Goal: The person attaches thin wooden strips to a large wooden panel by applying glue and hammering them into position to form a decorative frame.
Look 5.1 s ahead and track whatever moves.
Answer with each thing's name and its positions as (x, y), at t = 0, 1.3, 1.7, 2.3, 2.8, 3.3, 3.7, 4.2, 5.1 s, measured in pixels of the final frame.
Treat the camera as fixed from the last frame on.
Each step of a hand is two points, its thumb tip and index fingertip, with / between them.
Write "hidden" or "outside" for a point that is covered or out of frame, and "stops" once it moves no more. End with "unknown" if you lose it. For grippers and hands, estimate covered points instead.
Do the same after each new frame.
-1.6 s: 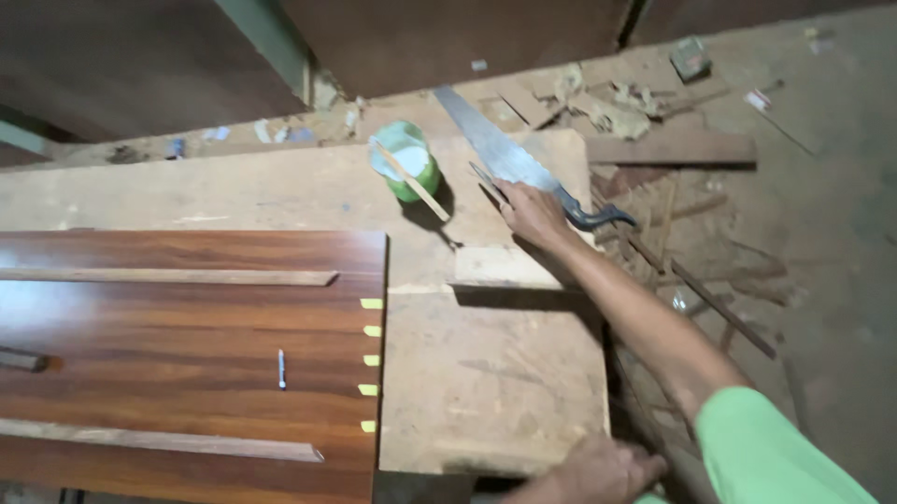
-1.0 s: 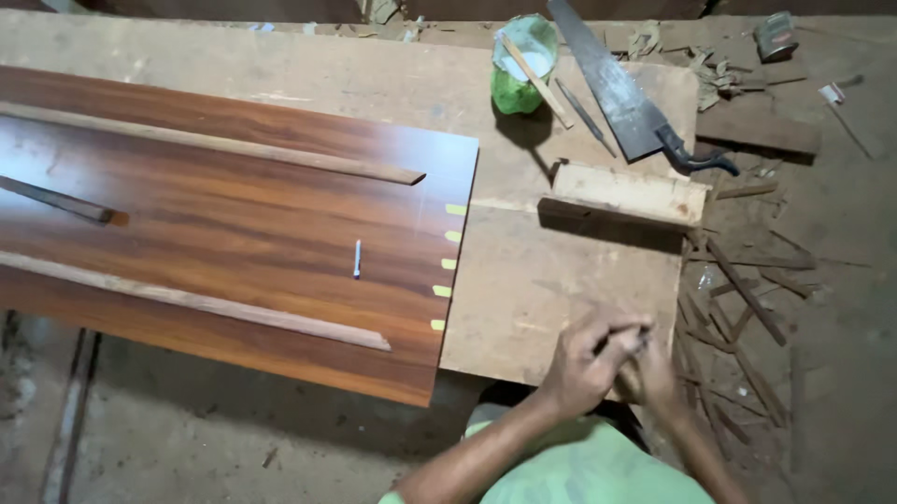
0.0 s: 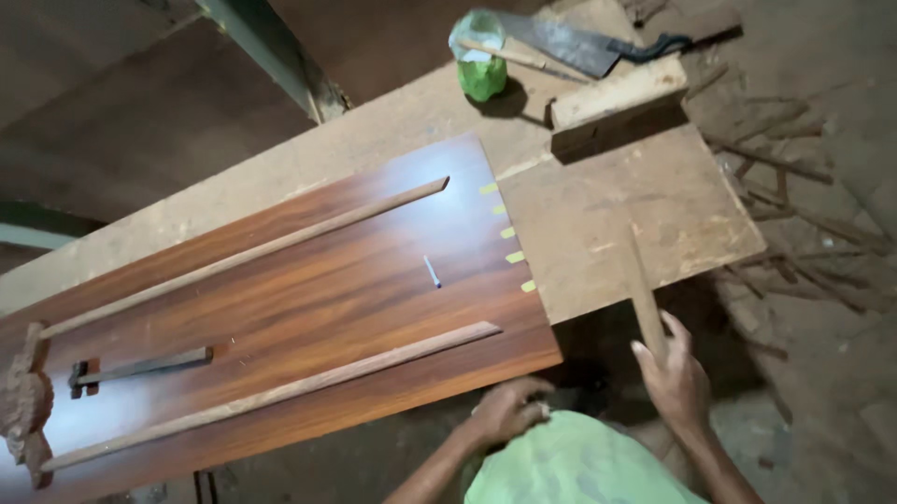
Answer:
short mitred wooden strip: (643, 297) (494, 259) (488, 260) (491, 265) (473, 257) (470, 257) (470, 261) (471, 268) (463, 266)
left hand: (545, 411)/(549, 390) (484, 260)/(494, 230) (481, 269)/(489, 239) (483, 273)/(491, 244) (468, 262)/(471, 236) (461, 258)/(468, 233) (463, 259)/(468, 233) (461, 268)/(468, 241) (454, 272)/(460, 243)
right hand: (636, 347)/(663, 318) (492, 283)/(508, 254) (490, 288)/(499, 263) (493, 293)/(501, 268) (543, 315)/(548, 301) (514, 361)/(516, 355) (511, 361)/(515, 360) (512, 376)/(518, 375) (509, 373)/(511, 367)

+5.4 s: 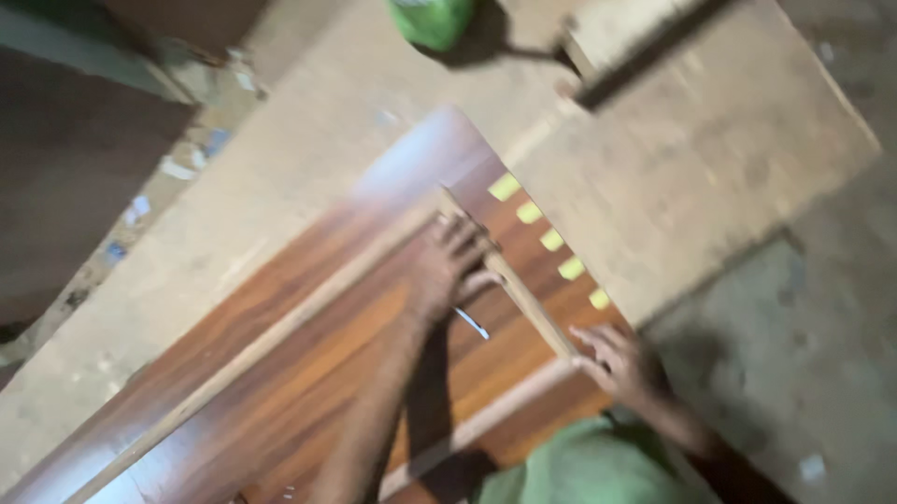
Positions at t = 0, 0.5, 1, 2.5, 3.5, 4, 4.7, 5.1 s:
short mitred wooden strip: (507, 277) (505, 272) (505, 272) (499, 283) (541, 265) (503, 269) (509, 273) (507, 276)
small blue and white pencil: (471, 322) (471, 322) (471, 322) (471, 322) (471, 322) (471, 322) (471, 322) (468, 303)
left hand: (502, 280)/(493, 244) (514, 282)/(509, 255) (517, 282)/(515, 260) (507, 247)/(505, 231) (496, 347)/(489, 330) (432, 398)/(431, 381) (425, 406)/(426, 390) (366, 438)/(364, 420)
right hand: (575, 360)/(572, 327) (569, 357)/(569, 322) (576, 359)/(578, 326) (556, 321)/(561, 290) (584, 267)/(578, 232) (555, 266)/(558, 235) (552, 259)/(554, 231) (498, 253)/(488, 233)

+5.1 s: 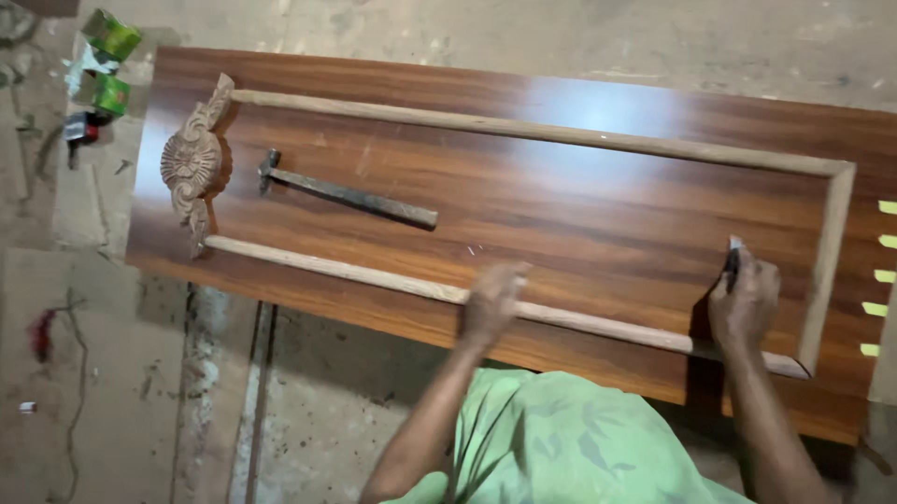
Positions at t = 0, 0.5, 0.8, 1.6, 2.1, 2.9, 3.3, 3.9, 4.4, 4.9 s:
short mitred wooden strip: (827, 269) (827, 269) (827, 269) (827, 269) (827, 269) (822, 268) (798, 263) (810, 268) (806, 267) (827, 270)
hammer with wooden handle: (346, 196) (370, 206) (458, 234) (796, 388) (790, 374) (790, 456) (794, 461) (802, 481) (798, 409) (832, 423)
small blue and white pencil: (732, 262) (684, 208) stops
left hand: (516, 280)/(525, 268) (403, 231)/(406, 205) (484, 290)/(482, 267) (564, 210)/(574, 195) (599, 238)/(603, 232) (767, 338)/(769, 341) (746, 330)/(748, 330) (760, 332)/(756, 332) (754, 331)/(759, 328) (769, 326)/(784, 322)
right hand: (723, 266)/(737, 244) (482, 261)/(473, 215) (520, 300)/(531, 274) (730, 427)/(749, 431) (729, 423)/(746, 429) (726, 480)/(733, 475) (732, 491)/(742, 486) (746, 495)/(752, 485) (754, 455)/(788, 429) (777, 468)/(815, 446)

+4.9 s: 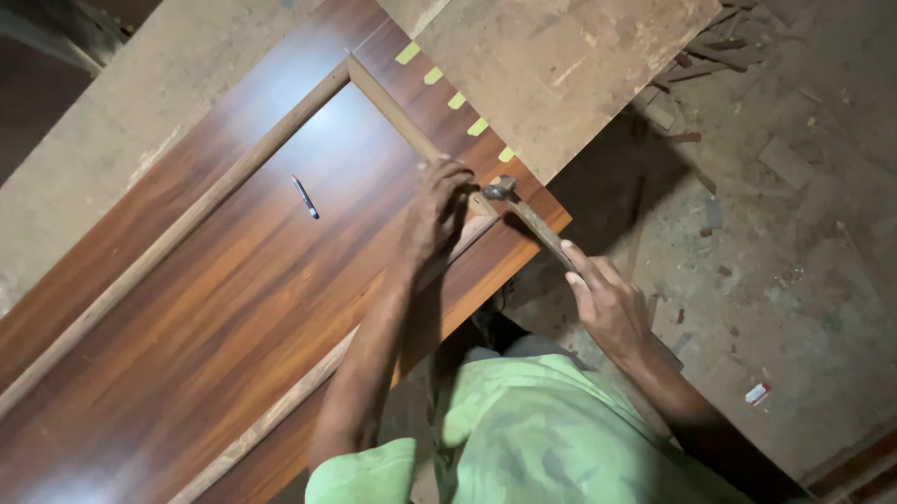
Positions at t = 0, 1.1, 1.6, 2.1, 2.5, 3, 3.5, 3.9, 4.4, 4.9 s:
short mitred wooden strip: (422, 140) (421, 140) (420, 140) (420, 140) (420, 140) (420, 140) (420, 140) (420, 140) (434, 152) (436, 155)
hammer with wooden handle: (540, 228) (529, 230) (582, 220) (539, 197) (529, 165) (525, 143) (445, 121) (438, 111) (432, 117) (452, 103)
left hand: (469, 193)/(472, 181) (458, 188)/(458, 171) (419, 225)/(410, 207) (336, 279)/(329, 280) (351, 120)/(354, 112) (379, 107)/(384, 110) (386, 108)/(382, 105) (389, 107)/(382, 103) (453, 163)/(442, 148) (453, 162)/(443, 149)
right hand: (570, 277)/(566, 241) (559, 271)/(555, 235) (594, 264)/(602, 231) (557, 244)/(566, 208) (548, 211)/(557, 178) (546, 186)/(552, 152) (484, 152)/(469, 120) (482, 147)/(464, 113) (477, 146)/(455, 111) (488, 141)/(468, 102)

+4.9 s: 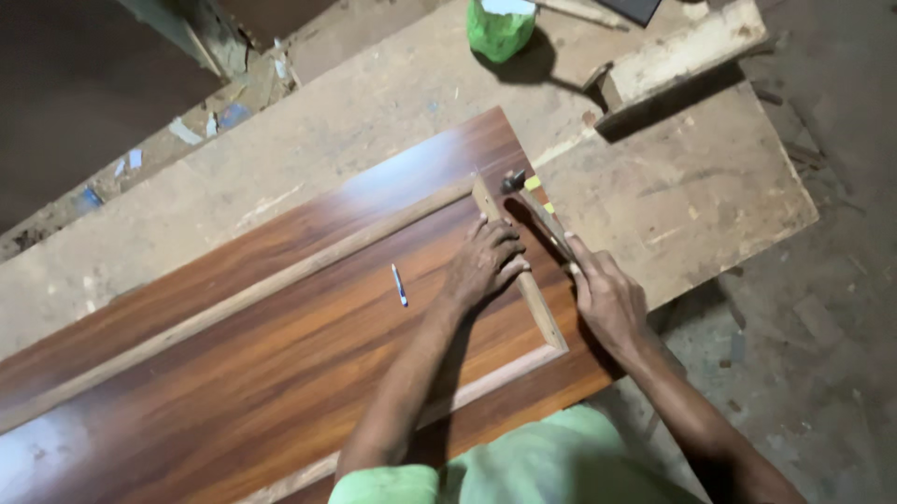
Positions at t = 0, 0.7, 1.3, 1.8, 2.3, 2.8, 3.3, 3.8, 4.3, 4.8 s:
hammer with wooden handle: (549, 227) (548, 228) (602, 302) (553, 323) (605, 335) (613, 346) (553, 305) (562, 307) (596, 313) (555, 301)
left hand: (527, 265)/(519, 248) (525, 264)/(519, 246) (401, 297)/(397, 305) (434, 372)/(426, 377) (464, 298)/(470, 287) (510, 251)/(512, 253) (511, 251)/(511, 247) (514, 259)/(512, 243) (518, 271)/(503, 217) (518, 270)/(503, 219)
right hand: (572, 269)/(566, 233) (567, 269)/(563, 236) (610, 345)/(625, 314) (574, 365)/(585, 334) (600, 374)/(620, 347) (604, 387)/(626, 359) (569, 347)/(573, 316) (576, 351)/(583, 317) (596, 358)/(613, 333) (569, 345)/(573, 310)

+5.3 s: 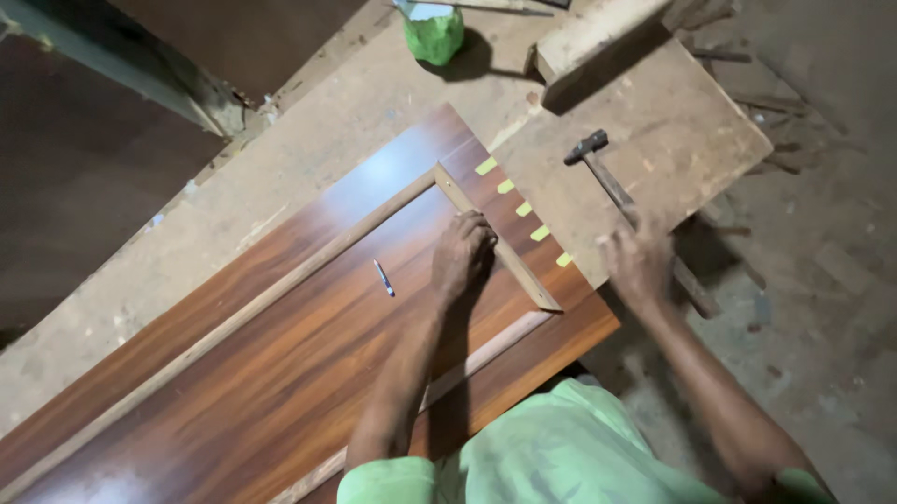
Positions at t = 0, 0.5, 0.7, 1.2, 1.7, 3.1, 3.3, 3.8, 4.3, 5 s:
short mitred wooden strip: (496, 241) (455, 300) (386, 381) outside outside (408, 439) (412, 378) (461, 262) (486, 253) (487, 255)
hammer with wooden handle: (638, 221) (638, 221) (638, 221) (638, 221) (638, 221) (638, 221) (639, 213) (635, 196) stops
flat wooden glue stick: (469, 4) (469, 4) (469, 4) (469, 4) (469, 4) (469, 4) (469, 4) (469, 4) outside outside
left hand: (493, 237)/(491, 236) (441, 287)/(434, 284) (373, 356)/(368, 354) outside outside (367, 445)/(370, 421) (380, 393)/(385, 379) (448, 309)/(448, 302) (491, 315)/(488, 310) (494, 314)/(493, 311)
right hand: (595, 238)/(598, 213) (506, 291)/(480, 281) (464, 334)/(432, 301) outside outside (586, 329)/(595, 306) (628, 252)/(657, 222) (641, 156)/(643, 132) (469, 26)/(444, 3) (443, 10)/(447, 7)

